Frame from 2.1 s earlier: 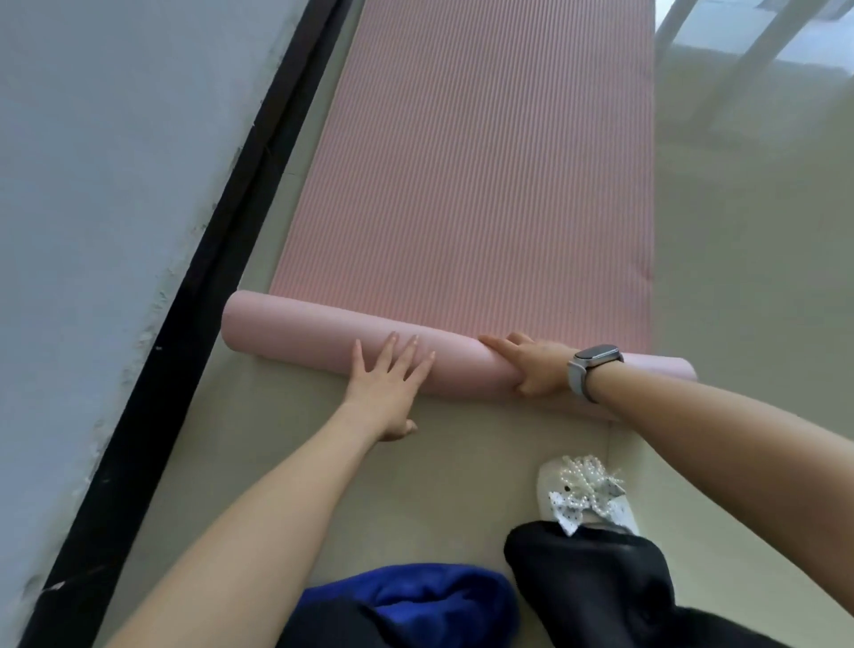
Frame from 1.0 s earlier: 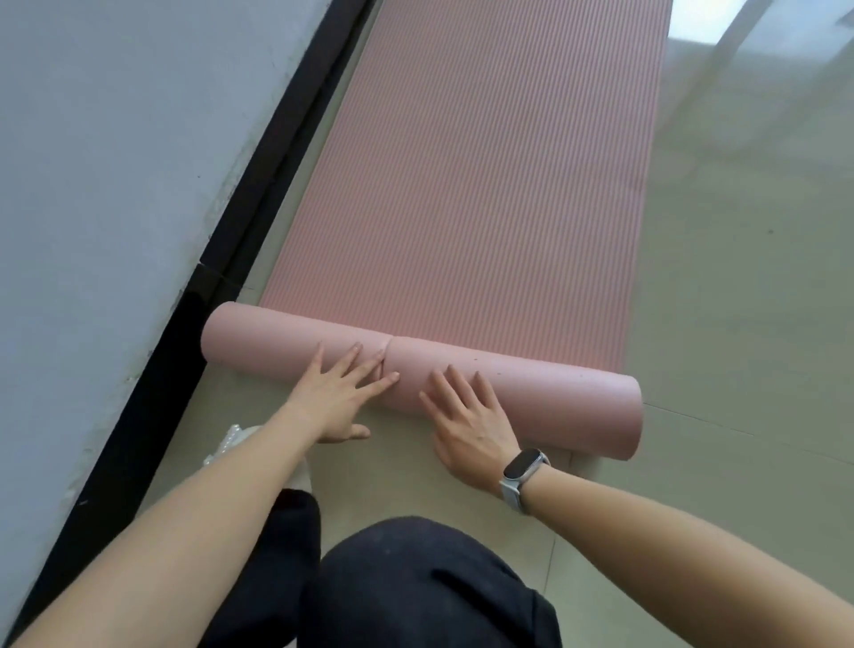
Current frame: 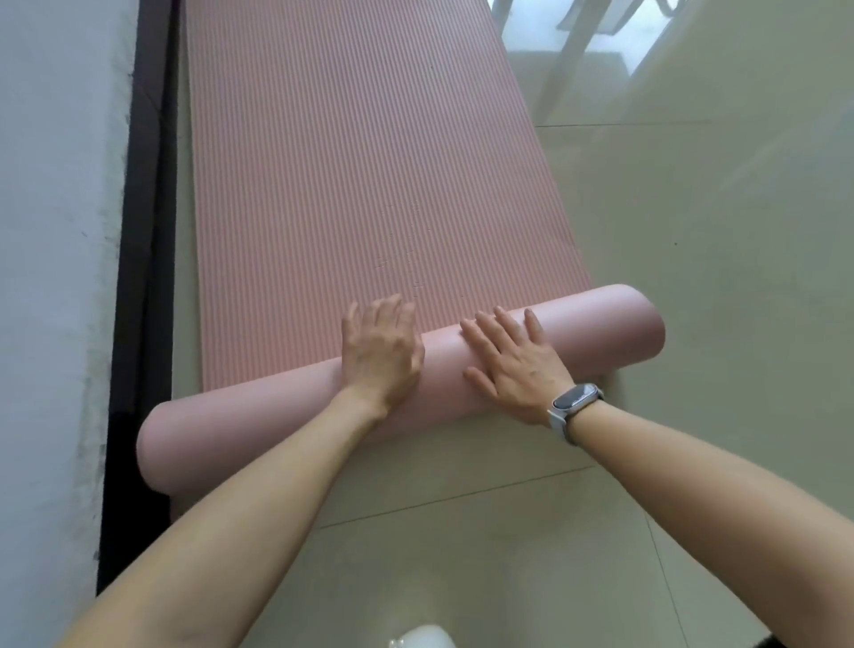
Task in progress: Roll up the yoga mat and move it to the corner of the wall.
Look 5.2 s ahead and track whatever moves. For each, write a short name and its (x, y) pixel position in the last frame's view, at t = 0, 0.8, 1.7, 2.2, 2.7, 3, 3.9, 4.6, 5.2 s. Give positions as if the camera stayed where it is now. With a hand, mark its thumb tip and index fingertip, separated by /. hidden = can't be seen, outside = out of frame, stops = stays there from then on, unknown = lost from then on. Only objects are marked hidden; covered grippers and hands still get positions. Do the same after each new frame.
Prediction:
pink yoga mat: (394, 287) (368, 154) (398, 89) (390, 78) (370, 69) (353, 46) outside outside outside
left hand: (419, 336)/(407, 310) (339, 238)/(310, 177) (365, 197)/(364, 132) (364, 154)/(370, 124) (349, 121)/(350, 86) (365, 154)/(361, 84) (296, 17)/outside outside outside
right hand: (466, 368)/(468, 325) (379, 234)/(379, 191) (409, 142)/(408, 134) (415, 167)/(412, 134) (416, 161)/(390, 102) (398, 70)/(395, 43) (358, 21)/outside outside outside

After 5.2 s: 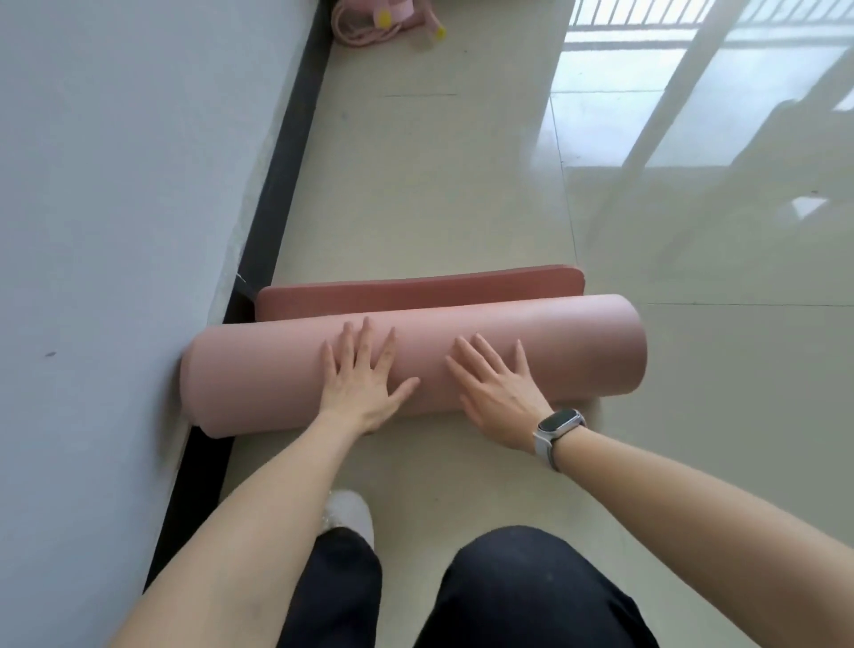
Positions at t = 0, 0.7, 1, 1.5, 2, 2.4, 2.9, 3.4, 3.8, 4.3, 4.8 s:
pink yoga mat: (416, 358) (376, 289) (376, 263) (413, 273) (557, 93) outside outside outside outside hidden outside
left hand: (416, 376)/(393, 325) (443, 285)/(431, 272) (449, 263)/(434, 261) (463, 273)/(452, 265) (554, 127)/(523, 137) outside outside outside outside outside outside
right hand: (465, 389)/(449, 351) (463, 262)/(474, 239) (506, 252)/(517, 230) (569, 257)/(572, 258) (642, 153)/(650, 151) outside outside outside outside outside outside

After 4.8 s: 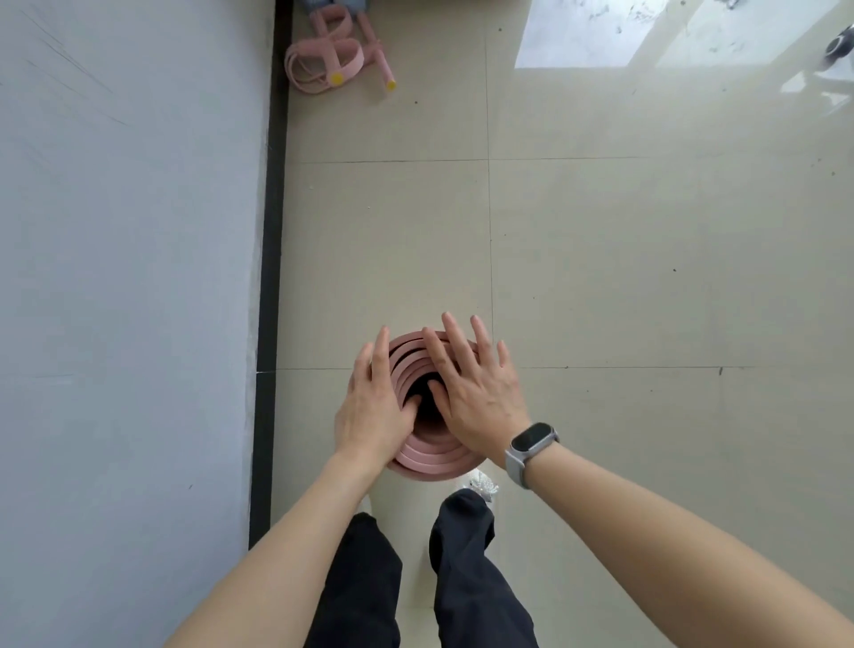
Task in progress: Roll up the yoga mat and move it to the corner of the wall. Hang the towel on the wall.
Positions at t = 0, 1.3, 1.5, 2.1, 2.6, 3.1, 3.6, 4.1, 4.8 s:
pink yoga mat: (430, 405) outside outside outside outside outside outside hidden hidden
left hand: (417, 391)/(378, 322) outside outside outside outside outside outside outside outside
right hand: (433, 383)/(432, 335) outside outside outside outside outside outside outside outside

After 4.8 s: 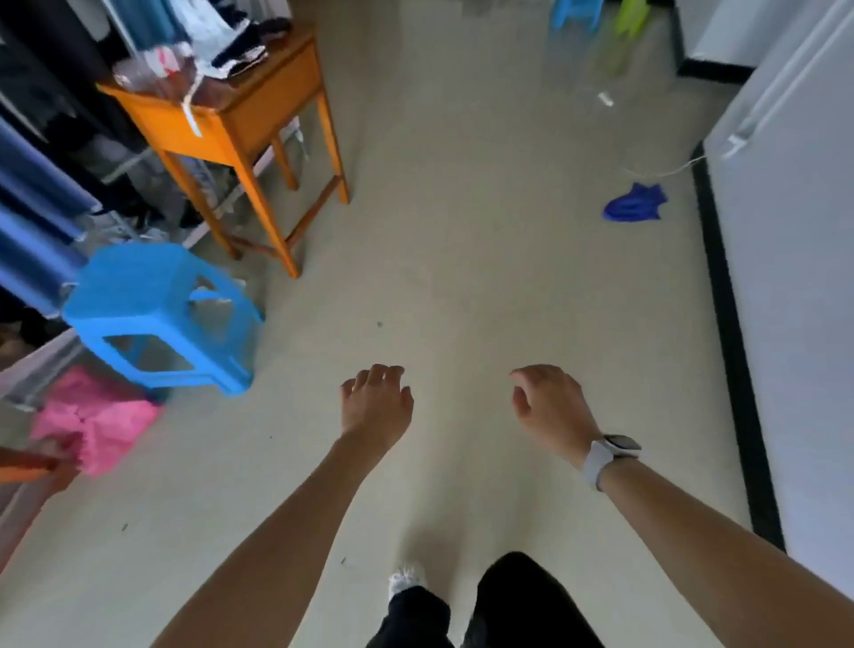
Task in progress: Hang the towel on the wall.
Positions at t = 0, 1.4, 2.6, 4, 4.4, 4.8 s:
blue towel: (636, 203) (636, 203) (637, 196) (707, 26) (623, 43) (658, 152)
left hand: (405, 384)/(401, 364) (617, 53)/(621, 50) (587, 197)/(594, 195) outside outside outside
right hand: (518, 386)/(512, 379) (665, 70)/(668, 73) (613, 205)/(612, 204) (711, 16)/(711, 10) outside/(663, 5) (689, 21)/(691, 68)

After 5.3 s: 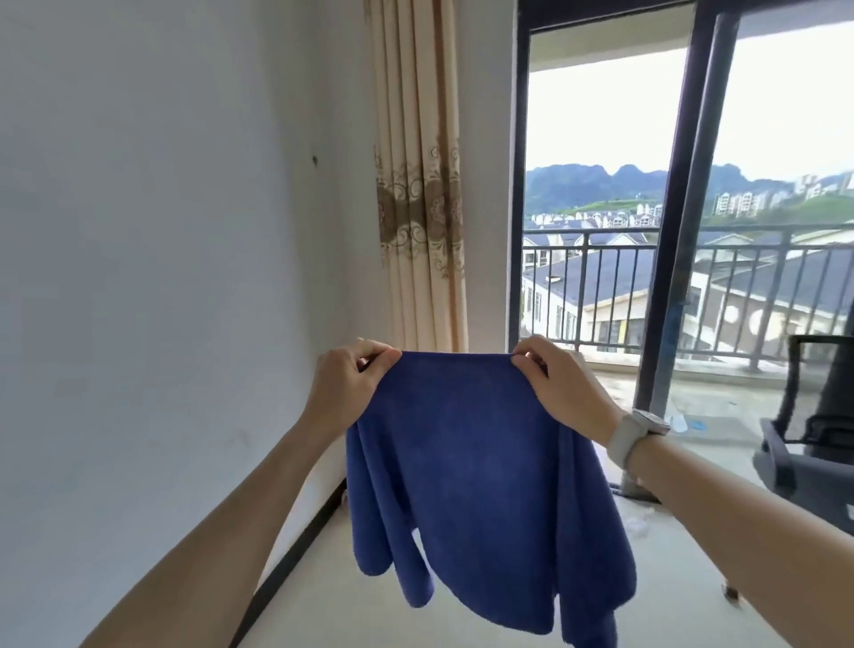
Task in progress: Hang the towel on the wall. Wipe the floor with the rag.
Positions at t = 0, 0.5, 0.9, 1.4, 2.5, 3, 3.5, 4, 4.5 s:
blue towel: (480, 481) (409, 328) (373, 268) (360, 238) (329, 217) (339, 213) hidden hidden hidden
left hand: (392, 349)/(397, 353) (368, 264)/(372, 269) (353, 219)/(355, 223) (336, 197)/(336, 200) (315, 182)/(310, 183) (317, 243)/(311, 237) (300, 381)/(289, 376) (445, 645)/outside unknown
right hand: (516, 353)/(512, 363) (432, 268)/(428, 272) (397, 223)/(394, 227) (367, 197)/(365, 199) (333, 186)/(331, 185) (336, 247)/(328, 244) (307, 344)/(299, 349) (304, 546)/(288, 571) outside

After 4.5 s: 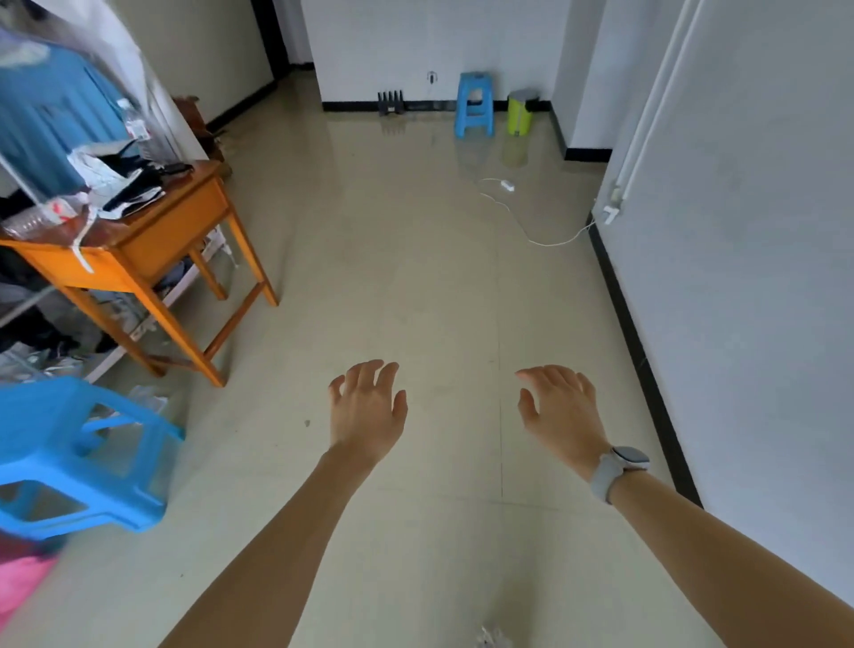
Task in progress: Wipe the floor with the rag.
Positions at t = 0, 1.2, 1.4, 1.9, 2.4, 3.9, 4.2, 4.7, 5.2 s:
left hand: (397, 400)/(390, 374) (386, 114)/(382, 110) (383, 95)/(379, 92) (371, 69)/(368, 67) (413, 49)/(412, 48) (463, 50)/(462, 51) (468, 70)/(467, 68) (467, 76)/(469, 74) (478, 67)/(486, 67)
right hand: (525, 392)/(519, 371) (429, 118)/(431, 115) (417, 98)/(417, 96) (403, 70)/(404, 69) (435, 56)/(438, 56) (479, 51)/(480, 53) (477, 68)/(478, 69) (479, 72)/(477, 75) (483, 64)/(483, 65)

